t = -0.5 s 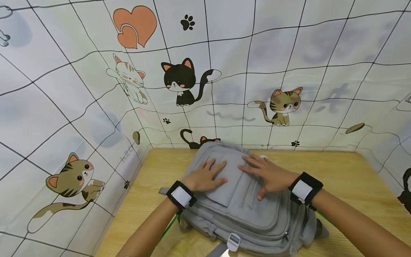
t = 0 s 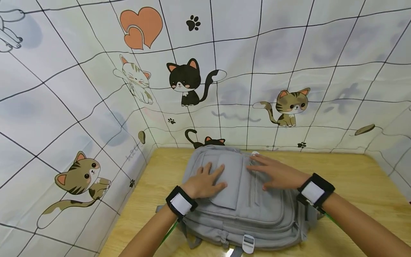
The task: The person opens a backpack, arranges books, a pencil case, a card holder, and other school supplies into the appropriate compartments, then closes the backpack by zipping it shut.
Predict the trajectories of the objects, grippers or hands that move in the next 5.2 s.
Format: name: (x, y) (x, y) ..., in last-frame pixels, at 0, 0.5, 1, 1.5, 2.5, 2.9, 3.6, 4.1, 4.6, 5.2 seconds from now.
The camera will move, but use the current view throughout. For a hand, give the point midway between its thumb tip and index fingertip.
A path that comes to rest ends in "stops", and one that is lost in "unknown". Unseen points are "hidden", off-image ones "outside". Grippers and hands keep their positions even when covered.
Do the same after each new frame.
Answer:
left hand: (227, 174) (264, 208) (263, 209) unknown
right hand: (258, 179) (294, 222) (297, 228) (303, 197) (287, 167) (277, 163) (285, 158) (285, 165) (282, 173) (282, 173)

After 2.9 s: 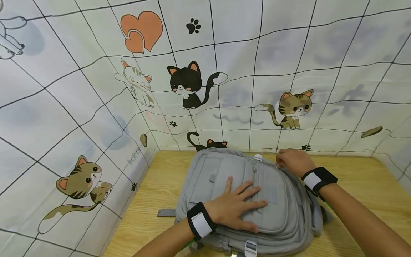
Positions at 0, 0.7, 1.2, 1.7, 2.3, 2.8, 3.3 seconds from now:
left hand: (264, 216) (281, 167) (280, 165) (273, 162) (253, 157) (243, 154) (237, 156)
right hand: (281, 166) (289, 161) (289, 169) (286, 176) stops

